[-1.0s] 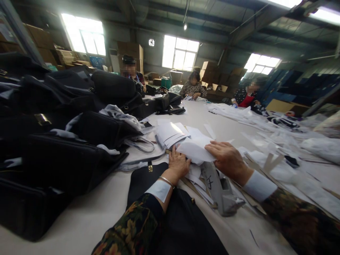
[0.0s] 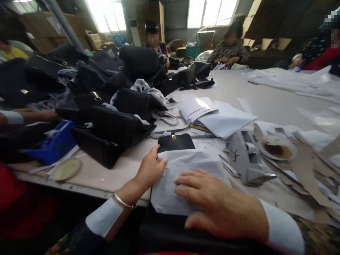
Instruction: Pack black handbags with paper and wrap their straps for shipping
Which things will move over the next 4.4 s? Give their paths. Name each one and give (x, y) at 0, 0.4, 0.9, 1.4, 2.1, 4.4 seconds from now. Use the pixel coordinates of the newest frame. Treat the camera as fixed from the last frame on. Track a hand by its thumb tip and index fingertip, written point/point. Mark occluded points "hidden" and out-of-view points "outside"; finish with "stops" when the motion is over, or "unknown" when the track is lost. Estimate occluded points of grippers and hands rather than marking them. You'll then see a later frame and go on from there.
white tissue paper sheet: (187, 181) (182, 178) (183, 182) (192, 178) (190, 172) (183, 171)
left hand: (165, 159)/(160, 145) (153, 164)/(146, 151) (162, 166)/(156, 150) (193, 204)/(188, 171) (193, 206)/(189, 172) (205, 213)/(200, 172)
right hand: (184, 228)/(173, 196) (185, 189)/(179, 167) (187, 185)/(183, 166) (198, 150)/(197, 146) (197, 131)/(193, 132) (180, 190)/(174, 169)

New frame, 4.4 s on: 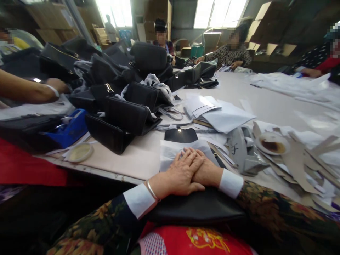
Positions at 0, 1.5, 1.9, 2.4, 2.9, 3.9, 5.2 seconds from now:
white tissue paper sheet: (187, 159) (191, 161) (192, 161) (189, 161) (191, 163) (188, 165) (194, 162)
left hand: (207, 190)/(203, 158) (198, 185)/(202, 162) (199, 185)/(201, 164) (172, 194)/(179, 175) (174, 184)/(173, 186) (194, 168)/(191, 156) (199, 168)/(195, 154)
right hand: (184, 174)/(179, 157) (196, 163)/(198, 149) (192, 166)/(190, 149) (188, 175)/(185, 156) (189, 176)/(187, 157) (190, 180)/(190, 157) (215, 190)/(210, 183)

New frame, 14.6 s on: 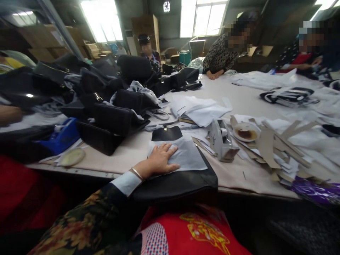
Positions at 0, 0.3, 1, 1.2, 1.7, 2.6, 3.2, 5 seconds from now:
narrow white paper strip: hidden (237, 127) (164, 134) (161, 138) (168, 142) (181, 120) hidden hidden
left hand: (179, 167)/(177, 148) (179, 170)/(177, 147) (179, 166)/(174, 147) (178, 166)/(173, 149) (179, 165)/(174, 146) (178, 164)/(170, 145) (162, 176)/(168, 149) (169, 161)/(173, 149)

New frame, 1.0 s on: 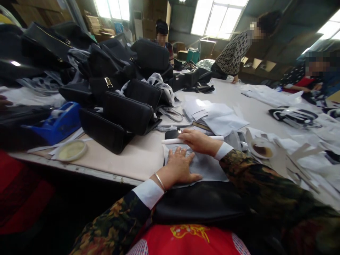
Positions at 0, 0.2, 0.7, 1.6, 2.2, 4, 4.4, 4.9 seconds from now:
narrow white paper strip: (189, 140) (183, 144) (185, 148) (206, 128) hidden hidden hidden hidden
left hand: (202, 179)/(194, 154) (202, 179)/(193, 157) (203, 178)/(195, 154) (201, 177)/(189, 151) (186, 189)/(189, 156) (189, 171)/(191, 156) (190, 169)/(190, 156) (198, 186)/(191, 153)
right hand: (183, 140)/(178, 141) (175, 149)/(170, 149) (183, 146)/(179, 146) (210, 137)/(205, 138) (197, 171)/(192, 152) unknown

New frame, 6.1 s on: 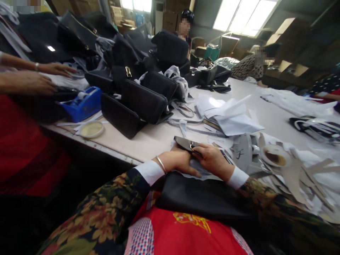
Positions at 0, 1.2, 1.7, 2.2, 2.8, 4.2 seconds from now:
white tissue paper sheet: (198, 166) (194, 171) (189, 169) stops
left hand: (201, 178)/(196, 159) (190, 185)/(192, 168) (181, 164)/(173, 159) (181, 167)/(177, 166) (179, 169)/(176, 165) (179, 170)/(176, 165)
right hand: (195, 153)/(193, 154) (196, 160)/(193, 160) (193, 160)/(193, 163) (190, 160)/(191, 163) (192, 164)/(190, 165) (193, 165)/(192, 165)

